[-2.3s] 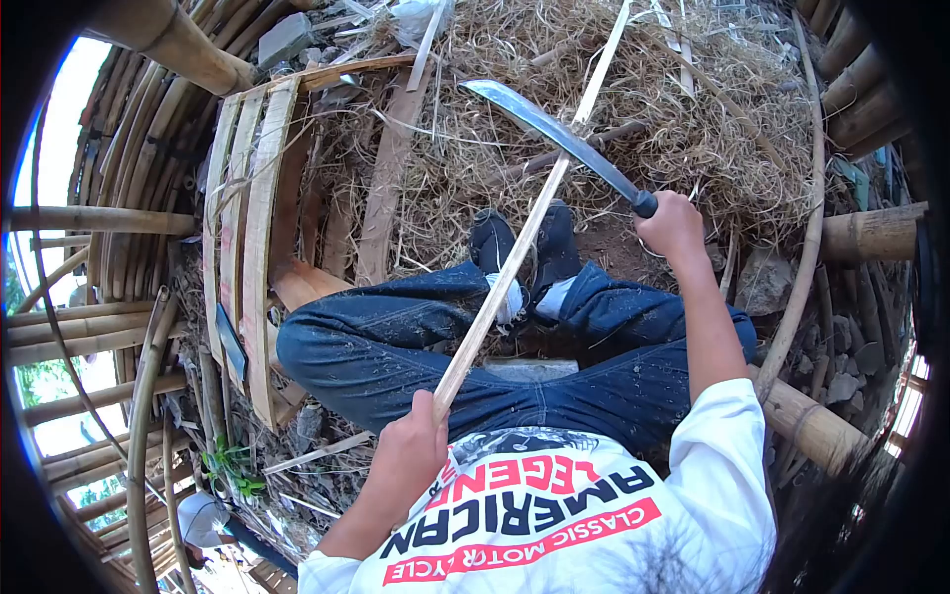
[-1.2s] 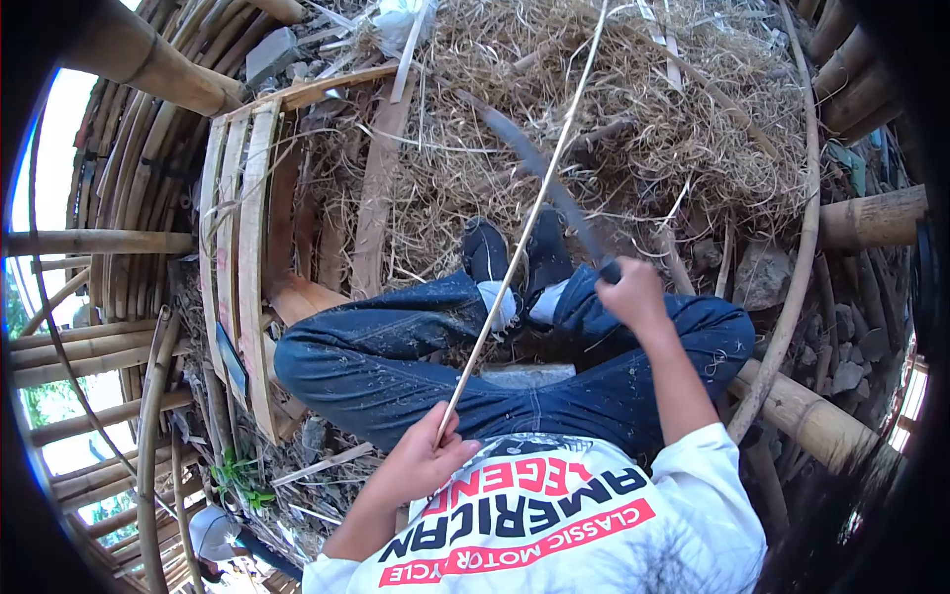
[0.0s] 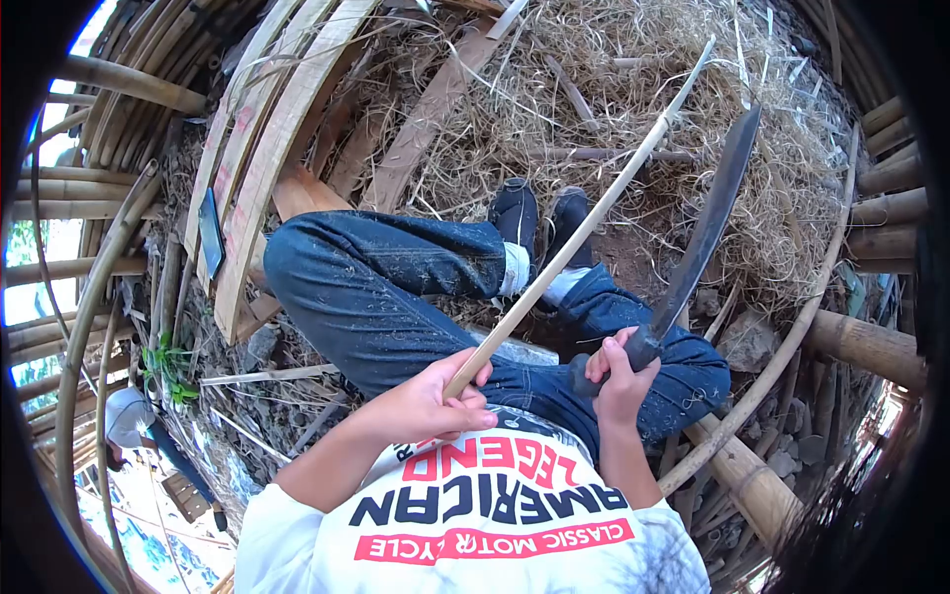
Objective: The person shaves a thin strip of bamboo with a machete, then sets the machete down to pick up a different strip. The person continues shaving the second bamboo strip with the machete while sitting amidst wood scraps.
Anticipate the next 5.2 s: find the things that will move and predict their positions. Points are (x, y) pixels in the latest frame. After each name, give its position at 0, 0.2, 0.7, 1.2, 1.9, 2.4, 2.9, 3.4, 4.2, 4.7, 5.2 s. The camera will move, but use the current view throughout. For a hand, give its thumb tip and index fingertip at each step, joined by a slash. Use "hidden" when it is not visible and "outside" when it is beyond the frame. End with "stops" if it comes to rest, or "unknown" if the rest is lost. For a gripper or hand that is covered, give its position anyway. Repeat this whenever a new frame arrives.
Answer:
machete with black handle: (701, 245) (614, 326) (522, 235) (588, 185) (436, 291) (440, 305) (520, 239) (512, 230) (617, 161) (534, 196) (480, 262)
thin bamboo strip: (594, 217) (602, 217) (610, 216) (611, 216) (606, 215) (599, 225) (595, 231) (593, 225) (584, 222) (574, 224) (585, 230)
left hand: (497, 416)/(485, 382) (510, 413)/(495, 378) (515, 418)/(499, 395) (502, 423)/(488, 402) (505, 403)/(492, 376) (485, 377)/(471, 354) (486, 381)/(464, 377) (477, 375)/(454, 375) (444, 388)/(423, 391) (453, 370)/(438, 368) (464, 365)/(481, 374)
right hand: (609, 333)/(616, 340) (580, 350)/(597, 359) (598, 329)/(610, 321) (653, 276)/(662, 272) (524, 370)/(545, 354) (512, 381)/(552, 364) (573, 318)/(604, 329) (578, 305)/(611, 313) (651, 227)/(671, 243) (557, 305)/(571, 314) (549, 371)/(571, 349)

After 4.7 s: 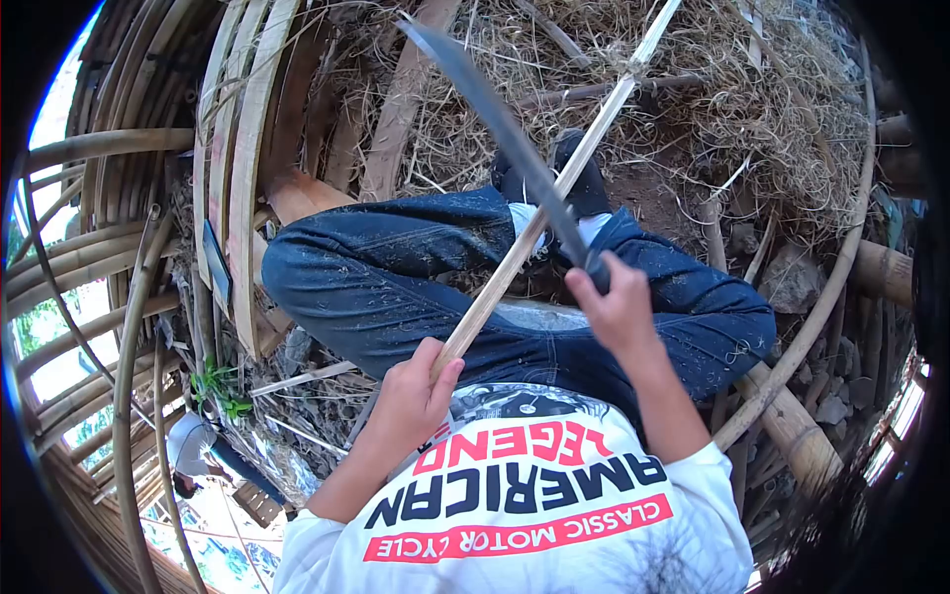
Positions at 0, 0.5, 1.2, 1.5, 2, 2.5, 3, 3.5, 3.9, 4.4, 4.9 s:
machete with black handle: (520, 151) (468, 238) (469, 294) (472, 284) (477, 285) (489, 270) (459, 251) (464, 254) (526, 193) (492, 211) (457, 275)
thin bamboo strip: (568, 175) (581, 182) (580, 194) (576, 194) (567, 197) (552, 196) (567, 198) (574, 203) (522, 213) (551, 200) (557, 205)
left hand: (458, 360)/(443, 358) (467, 353)/(490, 358) (478, 356)/(491, 373) (473, 355)/(484, 371) (461, 356)/(473, 372) (441, 353)/(451, 368) (477, 360)/(484, 374) (473, 362)/(482, 376) (420, 353)/(432, 368) (464, 339)/(470, 356) (476, 338)/(475, 357)
right hand: (565, 270)/(586, 276) (561, 350)/(587, 320) (573, 359)/(601, 333) (573, 354)/(608, 329) (576, 351)/(608, 325) (591, 344)/(621, 312) (561, 325)/(597, 303) (559, 315)/(597, 285) (611, 281)/(643, 273) (578, 310)/(607, 298) (551, 327)/(586, 304)

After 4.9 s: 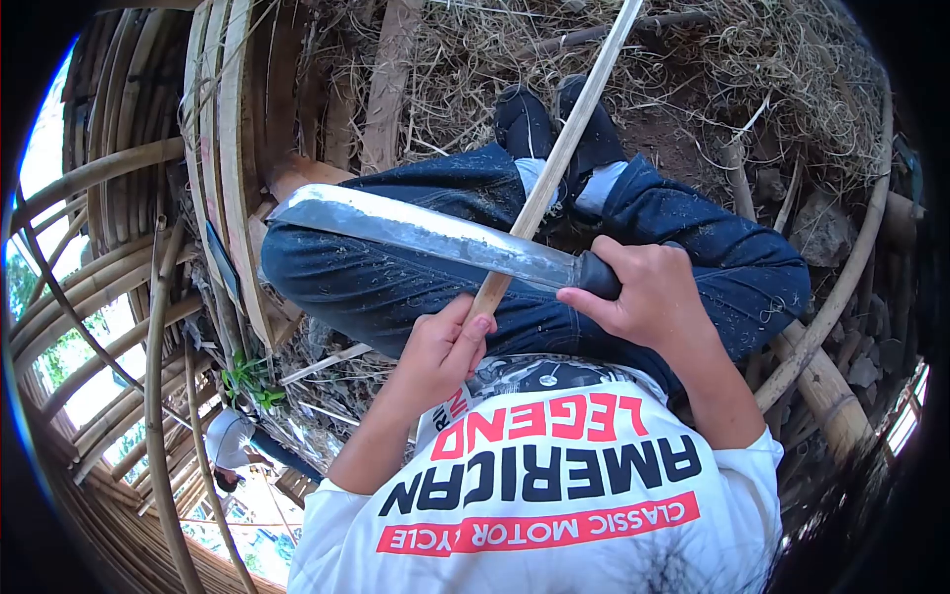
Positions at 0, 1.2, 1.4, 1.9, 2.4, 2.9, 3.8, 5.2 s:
machete with black handle: (457, 242) (515, 191) (505, 171) (479, 164) (495, 172) (546, 148) (504, 177) (660, 74)
thin bamboo strip: (561, 154) (541, 161) (527, 137) (588, 153) (578, 154) (558, 159) (567, 148) (584, 125)
left hand: (484, 310)/(486, 330) (458, 325)/(447, 339) (463, 314)/(455, 326) (508, 332)/(491, 345) (490, 337)/(472, 351) (465, 335)/(450, 348) (485, 342)/(469, 345) (453, 360)/(442, 365)
right hand: (566, 292)/(605, 263) (626, 267)/(672, 252) (612, 264)/(662, 250) (587, 226)/(627, 205) (605, 230)/(649, 208) (656, 220)/(698, 208) (613, 235)/(663, 215) (733, 153)/(759, 158)

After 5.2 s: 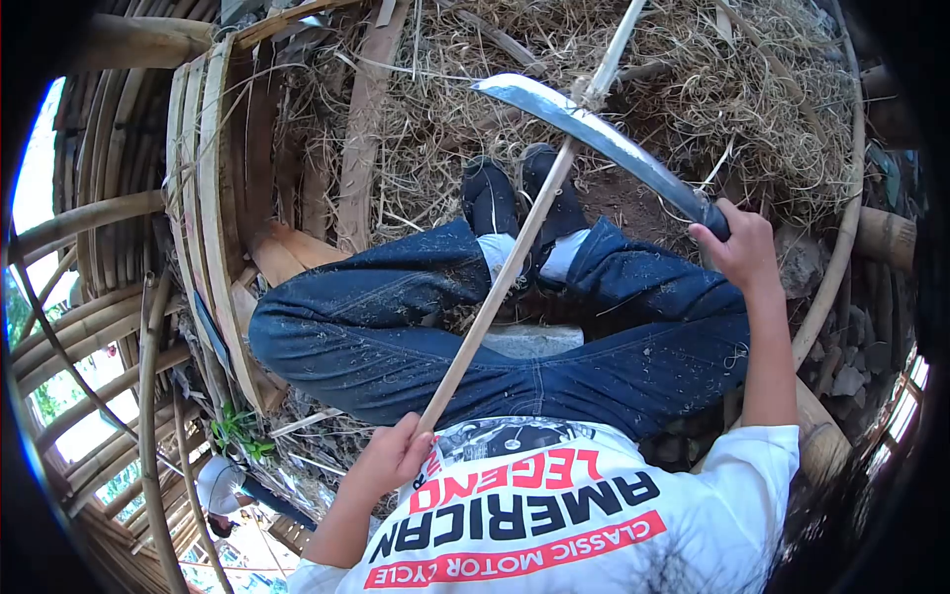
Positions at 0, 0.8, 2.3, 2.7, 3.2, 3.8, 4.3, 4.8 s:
machete with black handle: (616, 146) (501, 211) (568, 203) (581, 204) (500, 206) (520, 162) (545, 160) (522, 111)
thin bamboo strip: (542, 205) (543, 202) (526, 225) (524, 224) (522, 209) (534, 211) (532, 206) (541, 187)
left hand: (428, 432)/(418, 435) (459, 416)/(444, 420) (420, 440)/(404, 444) (411, 444)/(394, 447) (425, 437)/(410, 439) (425, 437)/(412, 438) (409, 438)/(394, 441) (413, 440)/(401, 440)
right hand: (688, 221)/(716, 218) (590, 261)/(629, 242) (658, 247)/(686, 225) (669, 246)/(697, 226) (587, 256)/(626, 238) (614, 198)/(652, 183) (629, 219)/(673, 203) (606, 188)/(647, 179)

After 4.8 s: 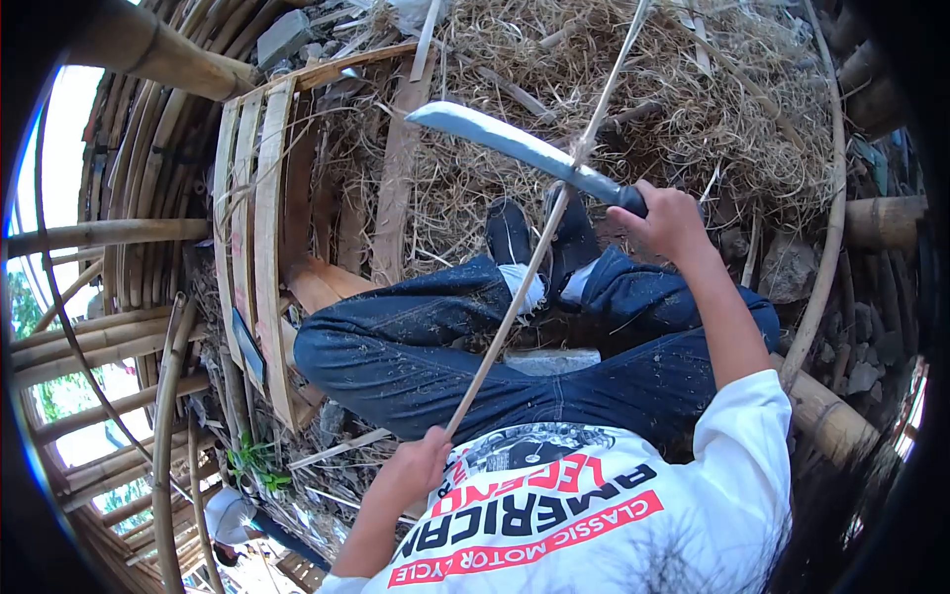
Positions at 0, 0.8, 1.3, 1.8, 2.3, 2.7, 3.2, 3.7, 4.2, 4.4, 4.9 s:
machete with black handle: (537, 153) (561, 135) (549, 105) (538, 144) (561, 145) (716, 167) (698, 227) (680, 251) (639, 101) (529, 130) (389, 84)
thin bamboo strip: (555, 215) (560, 213) (574, 198) (574, 186) (582, 168) (572, 147) (500, 86) (438, 62) (487, 22) (499, 31) (534, 48)
left hand: (446, 443)/(434, 443) (457, 437)/(449, 430) (465, 422)/(460, 409) (463, 405)/(462, 393) (468, 389)/(470, 377) (465, 354)/(464, 343) (387, 243)/(360, 247) (318, 215)/(303, 222) (362, 200)/(356, 187) (368, 194)/(356, 193) (401, 213)/(390, 214)
right hand: (608, 211)/(642, 202) (620, 191)/(655, 185) (605, 172)/(642, 169) (610, 194)/(651, 192) (636, 200)/(676, 194) (705, 239)/(710, 259) (669, 275)/(670, 293) (651, 288)/(657, 305) (617, 238)/(610, 256) (525, 192)/(534, 216) (452, 188)/(497, 200)

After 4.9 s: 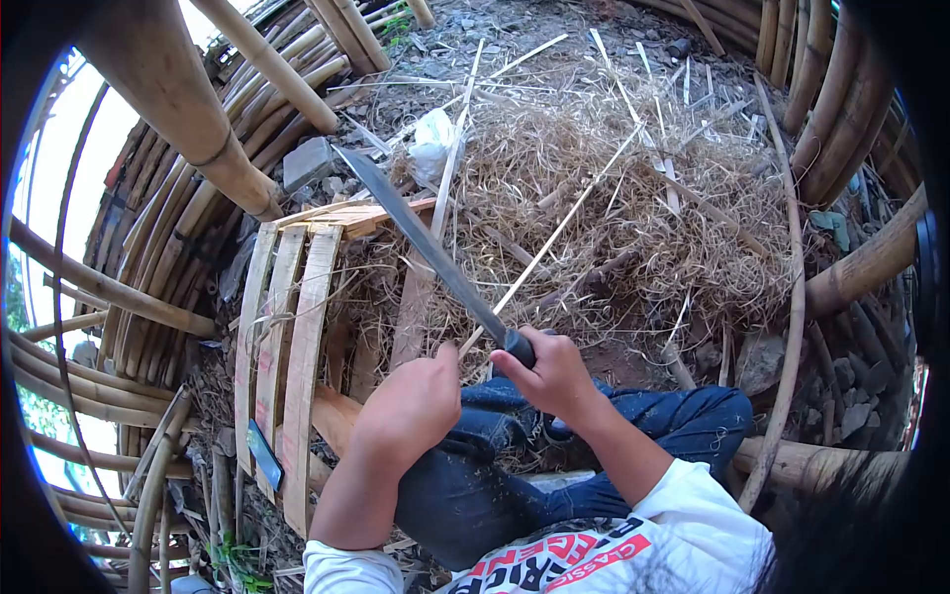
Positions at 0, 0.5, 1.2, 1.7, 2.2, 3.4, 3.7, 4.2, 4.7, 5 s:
machete with black handle: (442, 264) (459, 263) (448, 278) (539, 234) (549, 228) (508, 268) (528, 259) (485, 295) (608, 240) (448, 343)
thin bamboo strip: (549, 244) (560, 245) (564, 241) (572, 236) (570, 239) (555, 252) (540, 255) (560, 262) (555, 272) (570, 265)
left hand: (452, 367)/(440, 366) (465, 370)/(453, 371) (465, 374)/(455, 373) (471, 372)/(463, 369) (469, 364)/(459, 366) (480, 372)/(474, 375) (469, 378)/(460, 380) (487, 407)/(484, 397) (490, 415)/(485, 410) (479, 419)/(479, 414)
right hand: (491, 351)/(519, 357) (512, 368)/(530, 373) (512, 377)/(532, 372) (556, 318)/(561, 332) (566, 313)/(574, 323) (537, 367)/(563, 355) (574, 339)/(584, 336) (550, 383)/(565, 378) (618, 318)/(625, 324) (533, 432)/(546, 420)

